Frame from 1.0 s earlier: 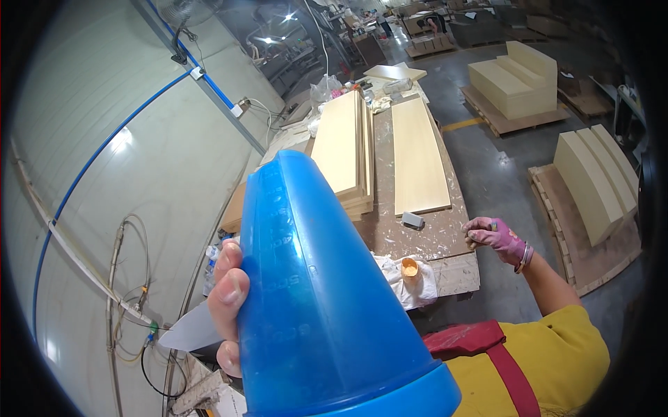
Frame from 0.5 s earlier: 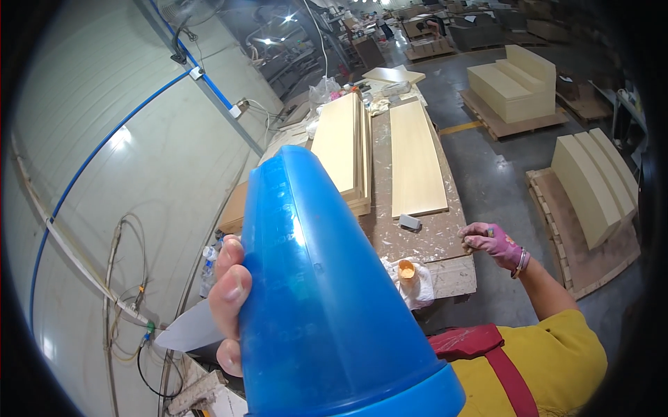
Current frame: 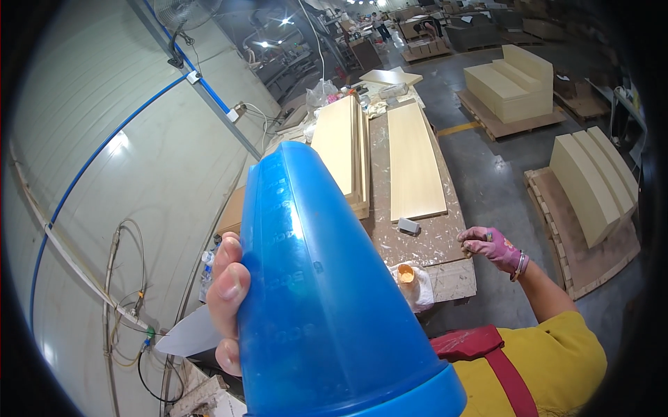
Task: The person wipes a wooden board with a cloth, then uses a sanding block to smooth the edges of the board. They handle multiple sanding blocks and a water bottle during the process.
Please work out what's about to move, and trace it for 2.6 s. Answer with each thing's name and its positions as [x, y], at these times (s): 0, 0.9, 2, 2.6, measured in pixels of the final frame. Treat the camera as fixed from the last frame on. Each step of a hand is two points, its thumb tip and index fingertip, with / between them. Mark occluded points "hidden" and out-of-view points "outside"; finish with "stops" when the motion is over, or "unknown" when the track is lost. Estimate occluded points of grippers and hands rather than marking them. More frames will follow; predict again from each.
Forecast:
blue plastic shaker bottle: [329, 298] [311, 273] [322, 306] [243, 298]
left hand: [220, 362]/[229, 277] [216, 345]/[220, 263] [345, 327]/[310, 297] [236, 290]/[225, 289]
right hand: [470, 242]/[464, 239] [465, 239]/[459, 237] [333, 210]/[311, 224] [389, 214]/[378, 219]

